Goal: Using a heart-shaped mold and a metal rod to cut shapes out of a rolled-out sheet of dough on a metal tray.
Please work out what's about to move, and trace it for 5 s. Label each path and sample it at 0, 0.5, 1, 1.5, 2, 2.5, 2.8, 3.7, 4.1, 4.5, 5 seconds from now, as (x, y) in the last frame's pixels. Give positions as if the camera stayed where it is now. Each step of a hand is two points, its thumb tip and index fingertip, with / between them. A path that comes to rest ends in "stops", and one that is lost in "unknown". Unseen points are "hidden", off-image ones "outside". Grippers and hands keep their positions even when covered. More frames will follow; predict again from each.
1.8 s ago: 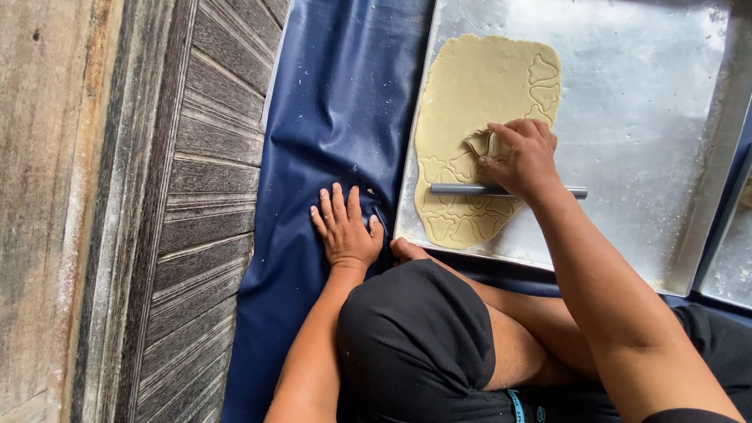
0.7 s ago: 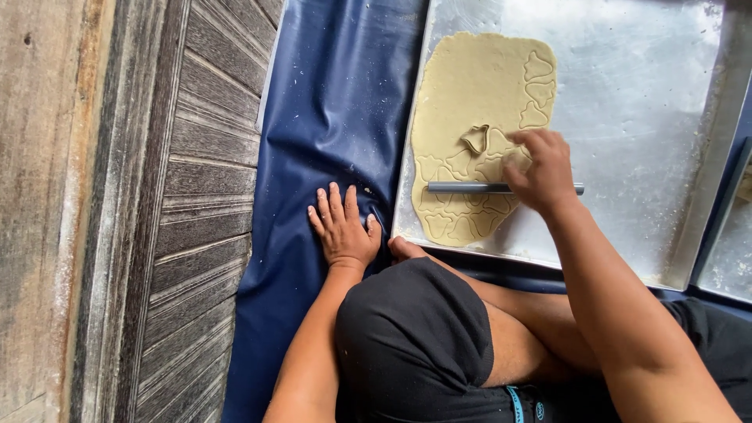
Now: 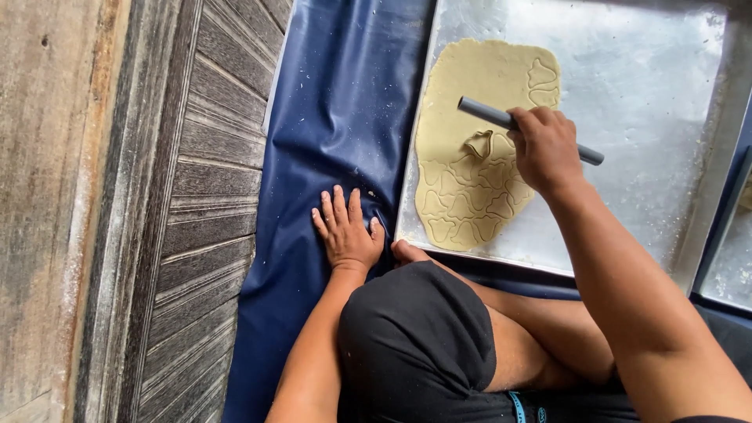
gray metal rod: (530, 130) (542, 123) (542, 123) (542, 123) (542, 123) (532, 118) (488, 153) (490, 139) (490, 152) (494, 171) (498, 182)
right hand: (509, 133)/(509, 114) (490, 164)/(484, 129) (488, 166)/(482, 134) (489, 166)/(485, 132) (505, 158)/(507, 110) (523, 131)/(518, 116) (482, 158)/(475, 145) (432, 169)/(471, 117) (436, 196)/(475, 137) (468, 215)/(486, 172) (492, 176)/(491, 165)

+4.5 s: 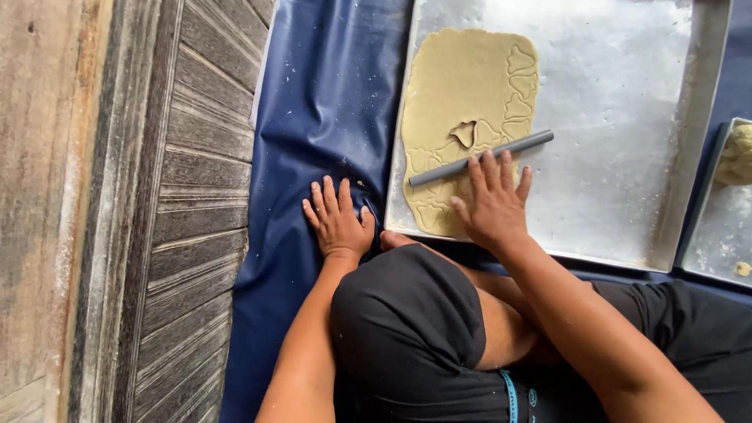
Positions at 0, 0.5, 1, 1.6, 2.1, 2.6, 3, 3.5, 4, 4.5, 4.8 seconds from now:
heart-shaped metal mold: (464, 134) (464, 134) (464, 134) hidden hidden (465, 133) (492, 130) (483, 157) stops
gray metal rod: (482, 159) (485, 169) (488, 147) (485, 138) (490, 103) (496, 72) (496, 72) (496, 72) (596, 130) (586, 141) (586, 141)
right hand: (458, 203)/(474, 160) (479, 163)/(478, 153) (472, 148)/(466, 127) (431, 159)/(456, 113) (434, 93)/(476, 45) (469, 151)/(463, 125) (483, 143)/(480, 109) (513, 83)/(515, 68) (555, 177)/(577, 163) (506, 252)/(509, 246) (503, 252)/(512, 242)

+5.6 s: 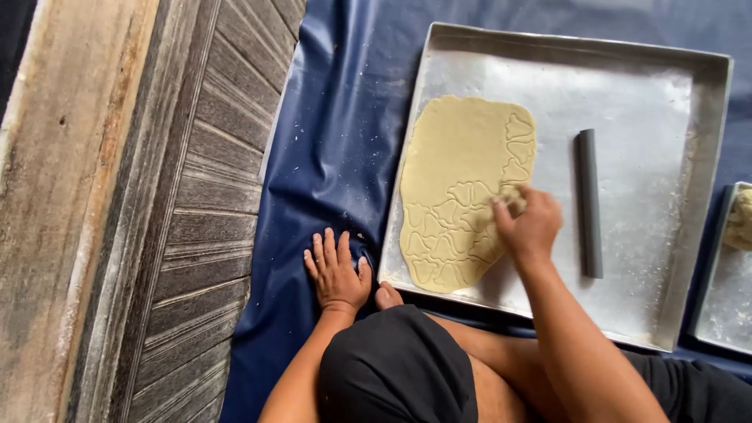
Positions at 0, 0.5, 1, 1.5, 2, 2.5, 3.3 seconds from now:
heart-shaped metal mold: (512, 202) (431, 191) (434, 180) (431, 189) (430, 193) stops
right hand: (493, 204)/(515, 188) (425, 213)/(435, 170) (438, 187)/(467, 179) (438, 201)/(428, 176) (444, 205)/(430, 180) stops

